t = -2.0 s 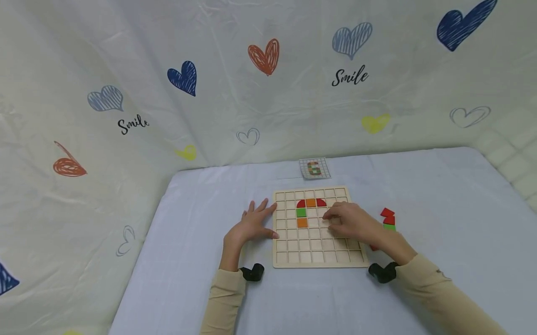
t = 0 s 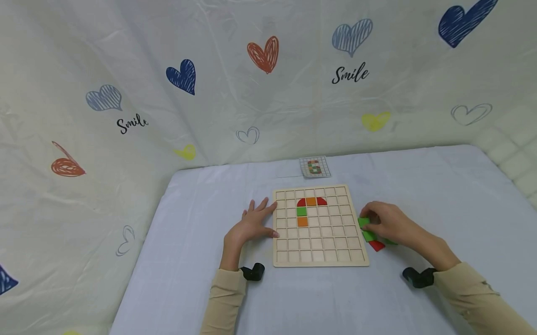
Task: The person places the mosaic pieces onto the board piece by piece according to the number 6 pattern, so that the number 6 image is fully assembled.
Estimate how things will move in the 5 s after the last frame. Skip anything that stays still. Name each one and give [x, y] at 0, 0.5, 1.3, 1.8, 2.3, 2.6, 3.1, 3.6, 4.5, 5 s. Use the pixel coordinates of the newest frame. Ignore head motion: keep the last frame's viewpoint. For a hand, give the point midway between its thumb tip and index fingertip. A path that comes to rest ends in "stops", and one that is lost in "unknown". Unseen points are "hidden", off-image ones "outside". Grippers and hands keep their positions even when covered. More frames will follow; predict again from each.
green square tile: [364, 222] [365, 223] [366, 224] [357, 218] [340, 213] [333, 215] [320, 218] [315, 219] stops
right hand: [369, 226] [369, 224] [375, 225] [366, 219] [349, 214] [342, 216] [329, 218] [323, 220] [329, 221] [354, 220]

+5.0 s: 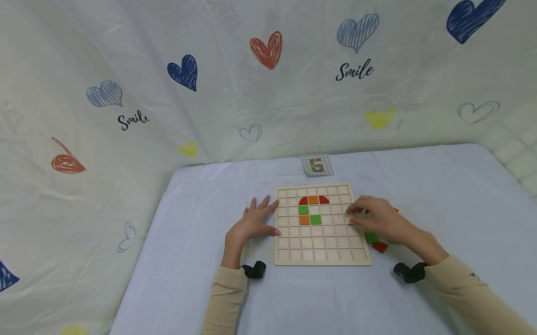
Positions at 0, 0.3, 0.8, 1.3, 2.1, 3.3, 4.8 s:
red quarter-circle tile: [392, 210] [392, 210] [392, 210] [391, 209] [391, 208] [377, 208] [331, 220]
right hand: [356, 219] [375, 216] [391, 215] [398, 212] [395, 212] [384, 210] [336, 219]

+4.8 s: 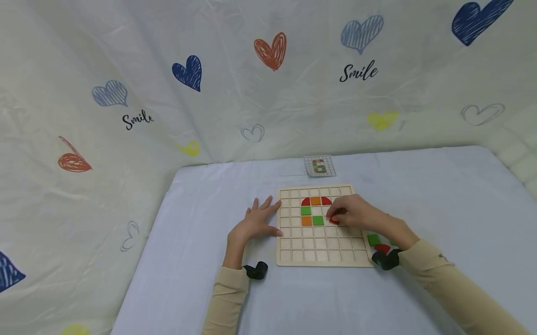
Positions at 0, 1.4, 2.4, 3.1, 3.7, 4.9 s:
green square tile: [373, 239] [373, 239] [374, 239] [374, 236] [368, 232] [346, 231]
right hand: [338, 220] [364, 226] [379, 244] [376, 241] [377, 234] [355, 233]

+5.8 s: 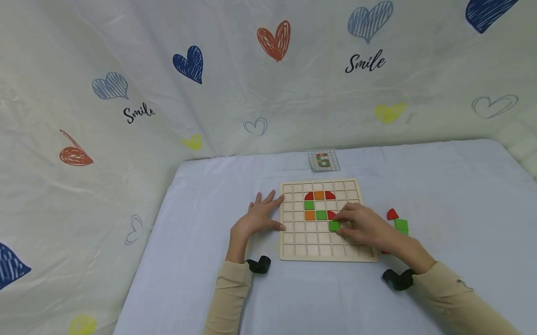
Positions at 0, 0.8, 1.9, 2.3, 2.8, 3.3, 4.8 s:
red quarter-circle tile: [392, 215] [392, 215] [392, 215] [392, 215] [392, 212] [384, 212] [343, 232]
right hand: [343, 228] [346, 228] [393, 217] [403, 217] [403, 218] [392, 215] [349, 231]

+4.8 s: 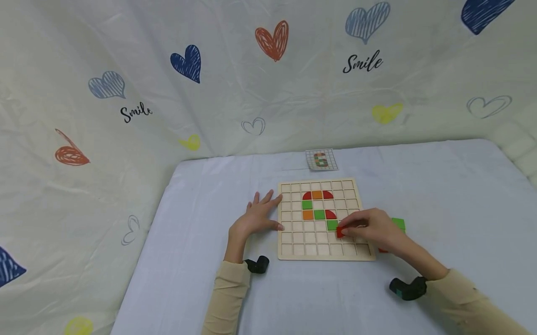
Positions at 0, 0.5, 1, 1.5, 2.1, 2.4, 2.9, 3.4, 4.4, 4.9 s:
right hand: [347, 231] [342, 236] [340, 238] [340, 238] [346, 236] [361, 234] [389, 226] [402, 226] [398, 222] [398, 220]

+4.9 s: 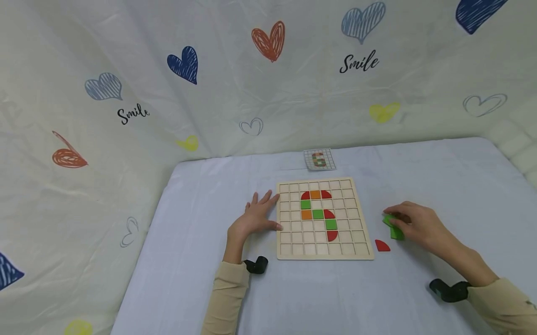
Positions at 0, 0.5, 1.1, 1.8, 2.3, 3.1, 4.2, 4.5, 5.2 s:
green square tile: [389, 220] [383, 217] [377, 215] [361, 217] [346, 225] [323, 234] stops
right hand: [395, 219] [393, 219] [389, 218] [370, 221] [355, 226] [331, 237] [339, 237] [351, 237] [381, 243]

